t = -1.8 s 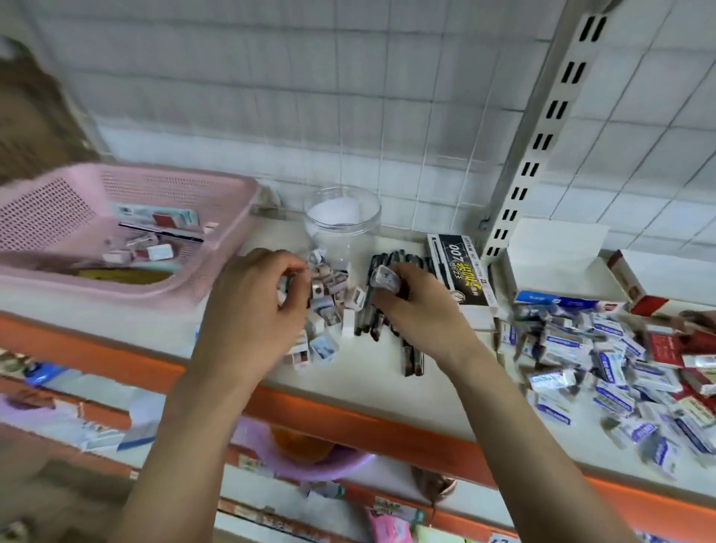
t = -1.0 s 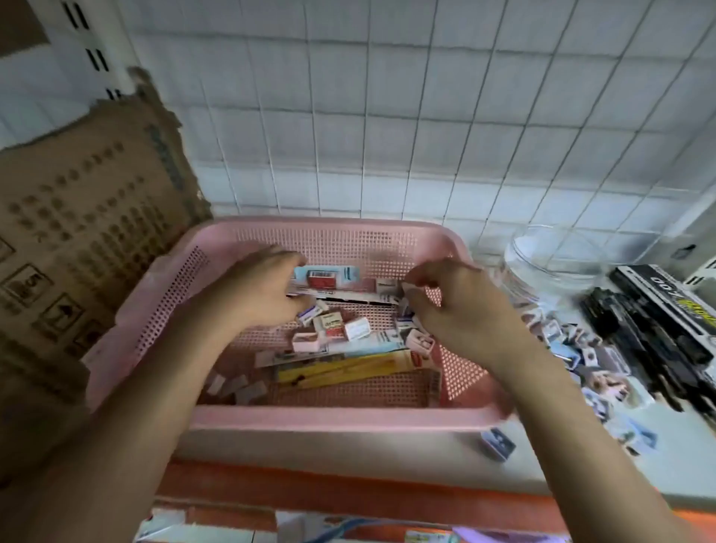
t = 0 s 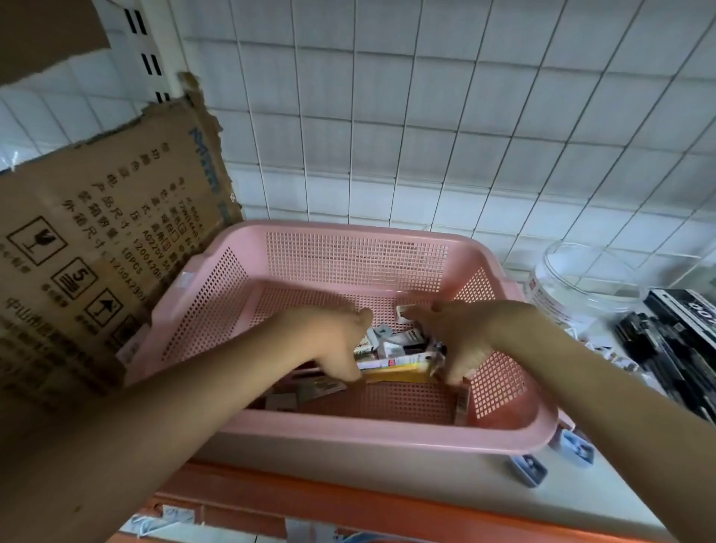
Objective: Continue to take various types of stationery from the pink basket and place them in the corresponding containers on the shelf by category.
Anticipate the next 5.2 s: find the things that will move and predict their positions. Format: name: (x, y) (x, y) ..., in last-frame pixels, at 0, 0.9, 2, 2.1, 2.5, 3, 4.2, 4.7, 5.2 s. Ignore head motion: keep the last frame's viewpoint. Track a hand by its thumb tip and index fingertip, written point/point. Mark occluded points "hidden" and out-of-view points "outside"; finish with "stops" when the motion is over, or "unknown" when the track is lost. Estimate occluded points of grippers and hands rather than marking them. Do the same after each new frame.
bunch of packaged pen refills: (392, 362) (366, 298) (596, 250) (685, 267) (715, 355) (683, 355) (689, 372) outside outside
handful of pink pencil sharpeners: (436, 358) (409, 314) (704, 357) outside outside (701, 429) outside hidden hidden
left hand: (359, 375)/(360, 319) (313, 305)/(324, 282) (520, 277)/(532, 256) (582, 289)/(600, 266) (629, 369)/(638, 345) (614, 382)/(615, 364) (621, 401)/(626, 387) (704, 405)/outside outside
right hand: (450, 386)/(400, 308) (405, 321)/(413, 318) (652, 307)/(646, 294) (695, 339)/(689, 325) (669, 386)/(654, 375) (655, 375)/(640, 384) (650, 328)/(620, 365) outside outside

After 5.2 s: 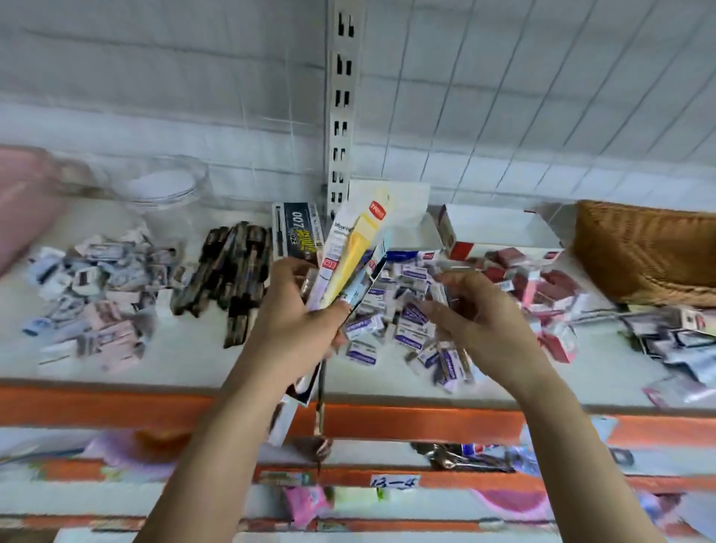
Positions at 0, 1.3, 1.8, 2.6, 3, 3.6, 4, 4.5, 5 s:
bunch of packaged pen refills: (342, 274) (523, 260) (680, 300) (708, 323) (710, 327) (667, 337) (651, 333) (644, 346) (637, 349)
small white sleeved eraser: hidden hidden hidden outside outside outside (690, 342) (700, 337) (688, 322)
left hand: (341, 296)/(325, 271) (612, 272)/(595, 260) outside outside outside outside outside/(680, 294) (713, 336)/(715, 329) (697, 321)/(699, 304)
right hand: (418, 301)/(431, 288) (646, 287)/(626, 284) outside outside outside outside outside outside outside

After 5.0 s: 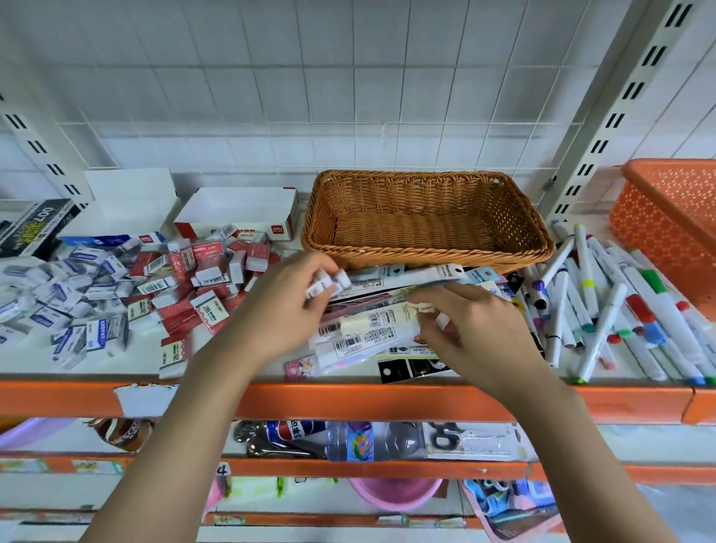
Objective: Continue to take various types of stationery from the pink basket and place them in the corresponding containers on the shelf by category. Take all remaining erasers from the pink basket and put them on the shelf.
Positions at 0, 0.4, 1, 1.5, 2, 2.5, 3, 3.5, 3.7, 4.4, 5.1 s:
bunch of packaged pen refills: (369, 321) (445, 320) (445, 320) (445, 320) (445, 320) (445, 320) hidden hidden hidden hidden hidden
small white sleeved eraser: (323, 284) (174, 284) outside (50, 242) hidden hidden hidden hidden hidden hidden hidden
red sleeved eraser with barcode: hidden hidden (75, 283) (148, 252) (209, 262) hidden hidden hidden hidden hidden hidden
left hand: (332, 283)/(341, 265) (200, 278)/(200, 252) outside (47, 230)/(60, 209) (161, 243)/(174, 214) (44, 251)/(67, 238) outside outside outside outside outside
right hand: (424, 313)/(406, 303) (294, 302)/(294, 263) (70, 297)/(63, 275) (141, 259)/(142, 239) (201, 268)/(204, 254) (92, 257)/(99, 253) outside outside outside outside outside

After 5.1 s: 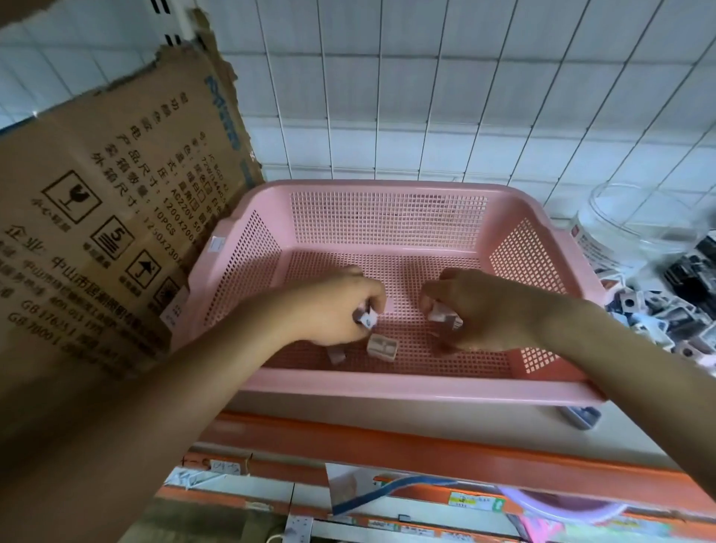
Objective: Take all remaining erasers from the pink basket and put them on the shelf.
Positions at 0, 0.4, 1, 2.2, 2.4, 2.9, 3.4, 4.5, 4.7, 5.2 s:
white eraser with blue label: hidden hidden hidden hidden (486, 351) (486, 351) (486, 351) (609, 251) outside outside
handful of white pencil sharpeners: (368, 322) (374, 321) (398, 340) (487, 283) (483, 256) (447, 313) (458, 298) (562, 243) (713, 289) (695, 315)
small pale pencil sharpener: (444, 317) (450, 333) (443, 330) (624, 293) (684, 309) (671, 322) hidden hidden hidden hidden
pink pencil sharpener: (381, 347) (381, 347) hidden (511, 315) (489, 274) (489, 274) (489, 274) outside outside outside
left hand: (364, 331)/(383, 315) (345, 344)/(375, 281) (402, 334)/(410, 336) (483, 266)/(500, 259) (479, 256)/(495, 258) (505, 349)/(453, 333) (467, 310)/(465, 297) (608, 212)/(603, 240) outside outside
right hand: (427, 353)/(419, 317) (448, 355)/(409, 296) (429, 344)/(435, 327) (597, 306)/(614, 292) (659, 321)/(675, 308) (666, 324)/(660, 315) (497, 237)/(485, 231) outside/(706, 290) outside outside

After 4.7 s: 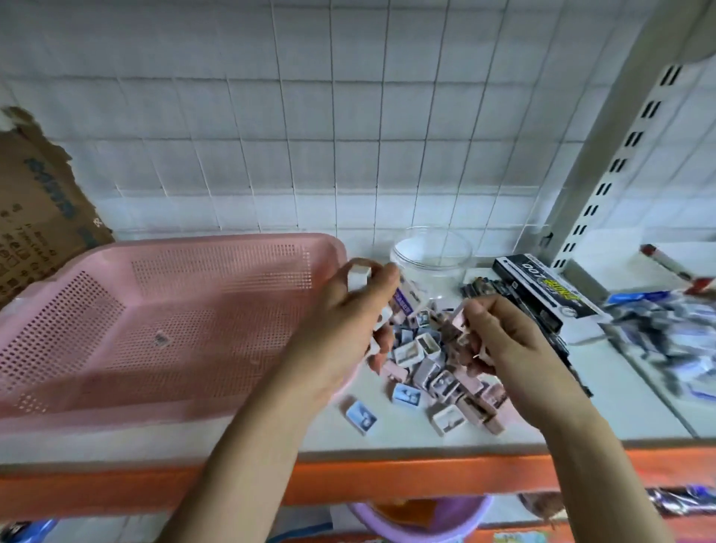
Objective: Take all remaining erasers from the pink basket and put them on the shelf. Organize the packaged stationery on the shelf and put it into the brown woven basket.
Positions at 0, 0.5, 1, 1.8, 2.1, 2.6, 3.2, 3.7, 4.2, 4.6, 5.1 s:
white eraser with blue label: (405, 298) (447, 329) (440, 331) (514, 321) (550, 343) outside hidden hidden hidden hidden hidden
handful of white pencil sharpeners: (364, 297) (412, 321) (405, 330) (473, 316) (510, 335) (691, 297) (575, 335) (420, 326) (427, 324) hidden hidden
pink pencil sharpener: (460, 319) (477, 314) (453, 318) hidden hidden hidden hidden hidden hidden hidden hidden
left hand: (402, 269)/(405, 285) (432, 302)/(432, 323) (420, 312)/(420, 343) (496, 301)/(489, 323) (539, 320)/(532, 340) outside/(707, 295) (587, 296)/(599, 305) (451, 308)/(405, 326) (436, 326)/(423, 327) (455, 345)/(448, 335) outside
right hand: (467, 306)/(460, 326) (463, 314)/(466, 317) (443, 297)/(436, 309) (541, 310)/(550, 325) (604, 344)/(600, 341) outside (630, 318)/(648, 296) (463, 330)/(455, 305) (470, 337)/(460, 325) (503, 349)/(490, 335) outside

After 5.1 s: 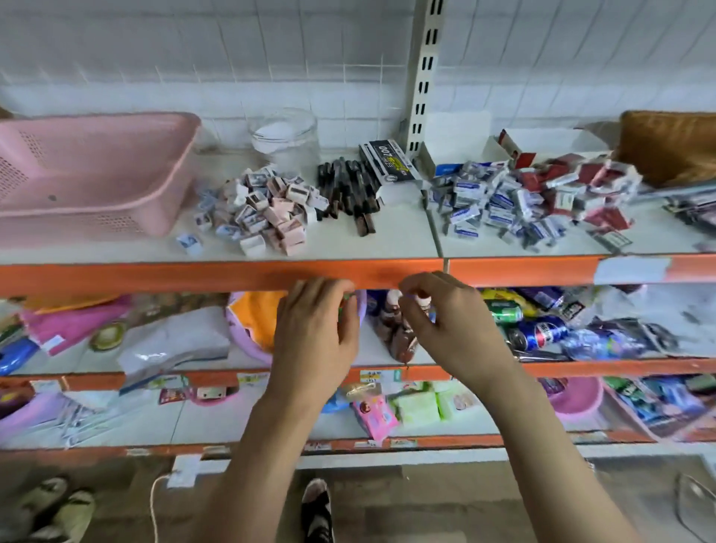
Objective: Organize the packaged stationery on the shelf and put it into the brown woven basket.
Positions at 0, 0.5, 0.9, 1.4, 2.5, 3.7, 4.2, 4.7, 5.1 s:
light blue pen refill packet: hidden (597, 488) (597, 488) (597, 488) (597, 488) (676, 444) outside outside outside
left hand: (346, 297)/(349, 298) (372, 379)/(374, 376) (430, 370)/(429, 373) (644, 384)/(651, 384) (551, 490)/(553, 492) (667, 464)/(665, 459) outside outside outside
right hand: (405, 298)/(395, 291) (443, 399)/(435, 386) (498, 391)/(489, 370) outside (624, 516)/(625, 507) outside/(714, 459) outside outside outside

